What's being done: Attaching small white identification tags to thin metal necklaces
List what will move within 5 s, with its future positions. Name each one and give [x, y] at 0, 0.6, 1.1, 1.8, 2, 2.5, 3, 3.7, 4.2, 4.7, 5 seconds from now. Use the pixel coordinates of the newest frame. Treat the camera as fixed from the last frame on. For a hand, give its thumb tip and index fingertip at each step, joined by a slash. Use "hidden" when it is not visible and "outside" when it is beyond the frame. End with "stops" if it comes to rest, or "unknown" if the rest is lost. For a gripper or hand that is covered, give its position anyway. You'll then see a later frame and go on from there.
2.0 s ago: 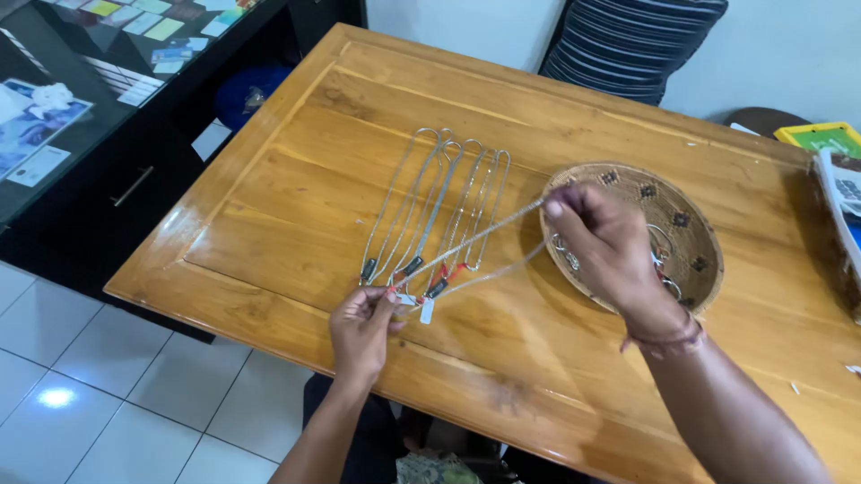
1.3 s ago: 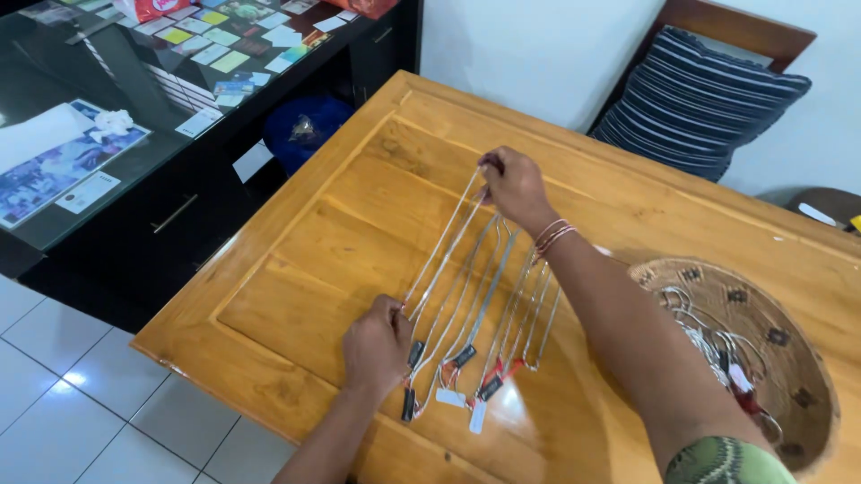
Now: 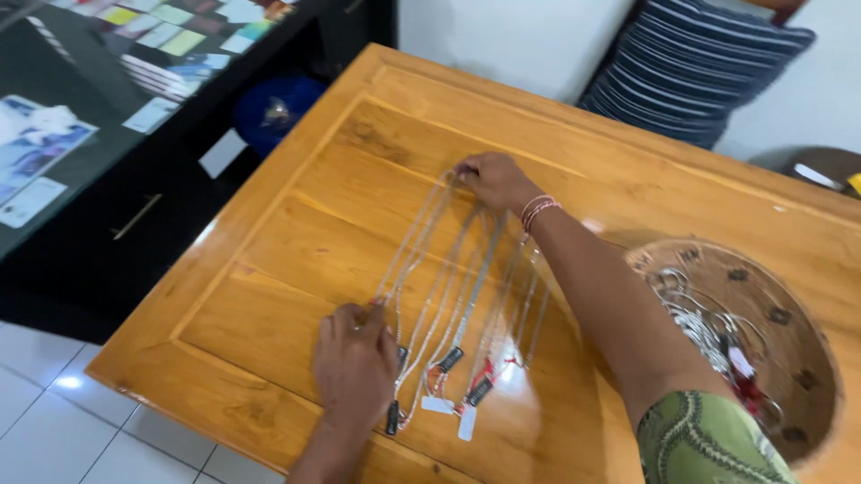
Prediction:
silver chain necklace with white tag: [414, 242] [415, 238] [415, 238] [415, 238] [415, 238] [414, 246] [440, 258] stops
silver chain necklace with white tag: [506, 298] [521, 272] [469, 259] [409, 243] [410, 241] [442, 257] stops
silver snake chain with black-and-white tag: hidden hidden hidden hidden hidden hidden hidden hidden [787, 377] outside outside
round woven basket: [733, 350] [733, 350] [733, 350] [733, 350] [733, 350] [726, 357] [715, 411] [723, 438] stops
tangled bunch of silver necklaces: [706, 340] [706, 340] [706, 340] [706, 340] [706, 340] [717, 372] [721, 430] [678, 429] [753, 478] [753, 478] [739, 476]
left hand: [388, 328]/[379, 303] [497, 395]/[518, 368] [399, 338]/[424, 325] [344, 307]/[351, 302] [365, 324]/[370, 302] [348, 314]/[349, 306] [593, 403]/[599, 374] [677, 359]/[690, 364] [798, 334]/[793, 335] outside [711, 431]/[712, 407]
right hand: [462, 176]/[456, 175] [562, 210]/[563, 211] [508, 160]/[509, 160] [438, 166]/[441, 165] [440, 167]/[444, 166] [685, 466]/[731, 465] outside outside outside outside outside

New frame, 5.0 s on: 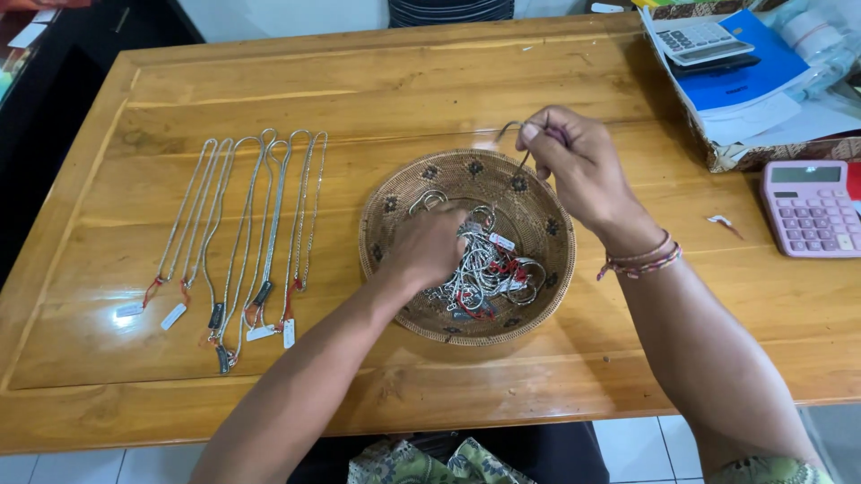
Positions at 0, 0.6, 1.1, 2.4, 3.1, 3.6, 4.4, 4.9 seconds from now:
silver snake chain with black-and-white tag: [518, 168] [502, 128] [507, 120] [566, 109] [665, 95] [661, 200] [518, 306] [468, 325]
round woven basket: [467, 246] [467, 246] [467, 246] [467, 246] [467, 246] [467, 242] [479, 170] [479, 170]
tangled bunch of silver necklaces: [478, 266] [475, 268] [476, 265] [475, 266] [472, 264] [480, 258] [474, 184] [474, 184]
small purple polishing cloth: [557, 134] [569, 66] [575, 57] hidden hidden hidden [628, 319] [557, 292]
left hand: [460, 245]/[464, 227] [425, 250]/[453, 254] [462, 244]/[451, 223] [492, 249]/[488, 255] [465, 198]/[464, 196] [469, 255]/[458, 220] [470, 321]/[506, 286] [404, 327]/[404, 324]
right hand: [529, 129]/[524, 144] [541, 54]/[536, 73] [536, 42]/[534, 72] [646, 41]/[626, 78] [770, 47]/[742, 83] [828, 102]/[783, 153] [573, 294]/[560, 300] [536, 284]/[539, 279]

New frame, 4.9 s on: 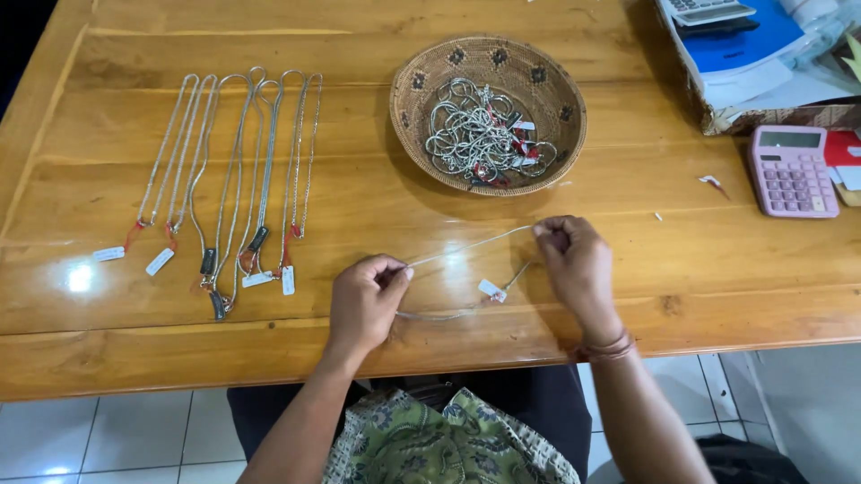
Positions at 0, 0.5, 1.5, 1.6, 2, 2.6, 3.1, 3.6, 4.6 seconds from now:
silver snake chain with black-and-white tag: [468, 274] [458, 277] [499, 249] [519, 250] [513, 262] [473, 269] stops
small purple polishing cloth: [560, 241] [493, 312] [578, 236] [619, 228] [617, 226] [562, 255] [473, 299] [442, 323] [445, 336]
left hand: [408, 273]/[408, 271] [394, 266]/[390, 267] [474, 285]/[484, 281] [467, 282]/[483, 294] [417, 320]/[418, 324] [371, 306]/[375, 297] [403, 325]/[395, 305] [432, 328]/[438, 315] [439, 336]/[431, 321]
right hand: [540, 233]/[542, 228] [479, 305]/[481, 297] [519, 225]/[513, 220] [554, 207]/[546, 203] [579, 202]/[580, 208] [565, 268]/[561, 243] [475, 312]/[462, 302] [460, 326]/[459, 310] [455, 336]/[448, 323]

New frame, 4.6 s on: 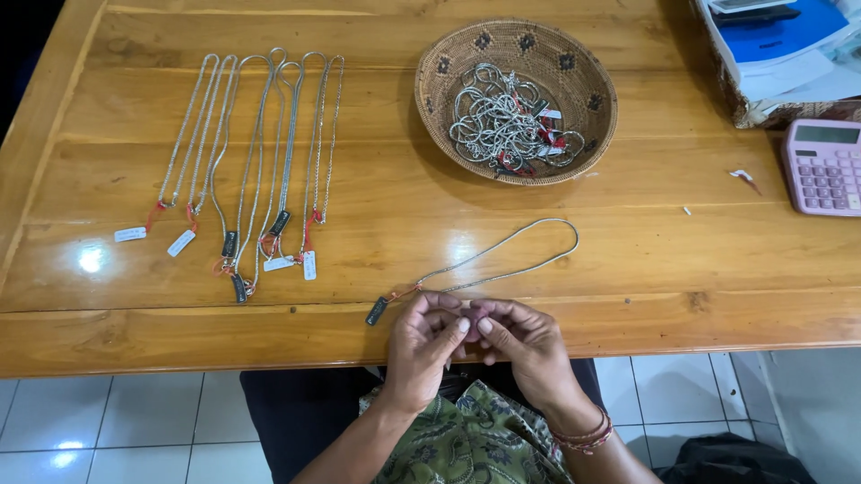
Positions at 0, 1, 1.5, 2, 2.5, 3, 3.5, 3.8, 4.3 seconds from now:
small purple polishing cloth: [472, 324] [458, 276] [480, 257] [465, 262] [439, 282] [448, 276] [473, 262] [440, 283] [482, 267]
left hand: [467, 324]/[458, 309] [434, 317]/[420, 286] stops
right hand: [482, 325]/[475, 311] [451, 270]/[449, 276] [476, 256]/[474, 253] [453, 264]/[456, 270] [428, 281]/[425, 282] [440, 276]/[431, 278] [469, 270]/[463, 268] [432, 280]/[431, 280] [476, 267]/[469, 264]

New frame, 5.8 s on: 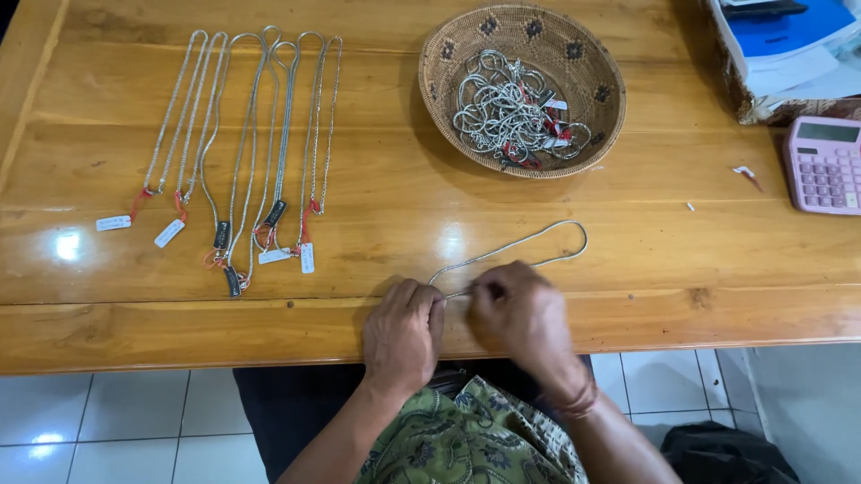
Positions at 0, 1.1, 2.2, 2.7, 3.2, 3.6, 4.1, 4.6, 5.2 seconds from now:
silver snake chain with black-and-white tag: [509, 258] [509, 258] [510, 270] [509, 270] [500, 273] [494, 274] [502, 273] [512, 272] [511, 271]
small purple polishing cloth: [491, 290] [487, 293] [573, 273] [572, 272] [527, 253] [512, 256] [547, 240] [554, 292] [530, 308]
left hand: [444, 302]/[437, 308] [441, 310]/[438, 312] [439, 321]/[435, 324] [440, 322]/[433, 322] [446, 326]/[440, 330] [445, 323]/[440, 328] [445, 326]/[441, 326] [498, 308]/[487, 296] [472, 320]/[479, 321]
right hand: [476, 291]/[475, 286] [485, 295]/[474, 291] [561, 275]/[558, 269] [558, 273]/[558, 269] [516, 254]/[512, 249] [507, 261]/[494, 257] [537, 241]/[530, 236] [537, 291]/[529, 282] [520, 306]/[514, 299]

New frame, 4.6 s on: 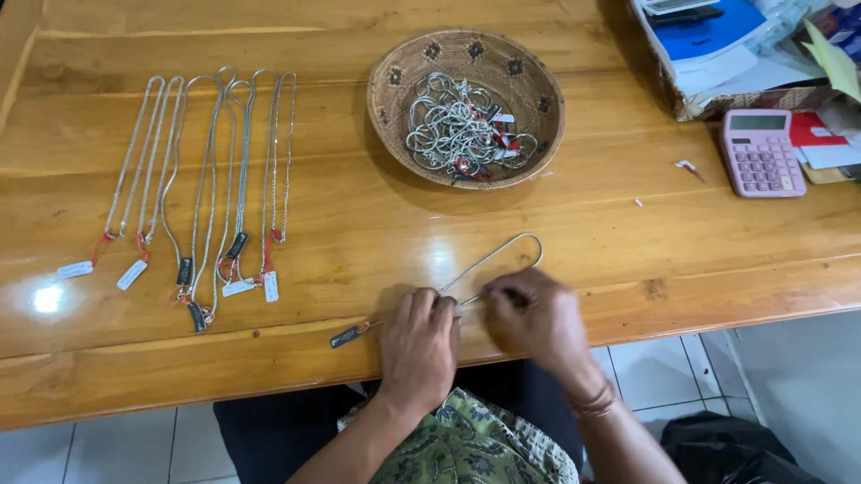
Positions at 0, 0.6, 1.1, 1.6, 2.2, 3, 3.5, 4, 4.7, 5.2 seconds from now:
silver snake chain with black-and-white tag: [471, 281] [471, 281] [465, 295] [442, 285] [443, 272] [444, 277] [446, 281] [442, 278] [443, 281] [456, 278]
small purple polishing cloth: [511, 297] [491, 314] [525, 285] [506, 269] [464, 317] [472, 314] [553, 269] [482, 306] [518, 256] [516, 261]
left hand: [461, 317]/[450, 307] [438, 332]/[446, 332] [441, 347]/[435, 349] [450, 333]/[443, 295] [454, 367]/[436, 323] [453, 371]/[432, 328] [431, 357]/[422, 333] [491, 369]/[459, 308] [480, 371]/[452, 319] [477, 373]/[450, 321]
right hand: [495, 297]/[487, 289] [480, 313]/[475, 308] [516, 283]/[506, 283] [494, 268]/[486, 265] [450, 314]/[446, 310] [462, 307]/[462, 318] [532, 267]/[531, 265] [470, 301]/[466, 299] [509, 259]/[505, 255] [500, 261]/[496, 267]

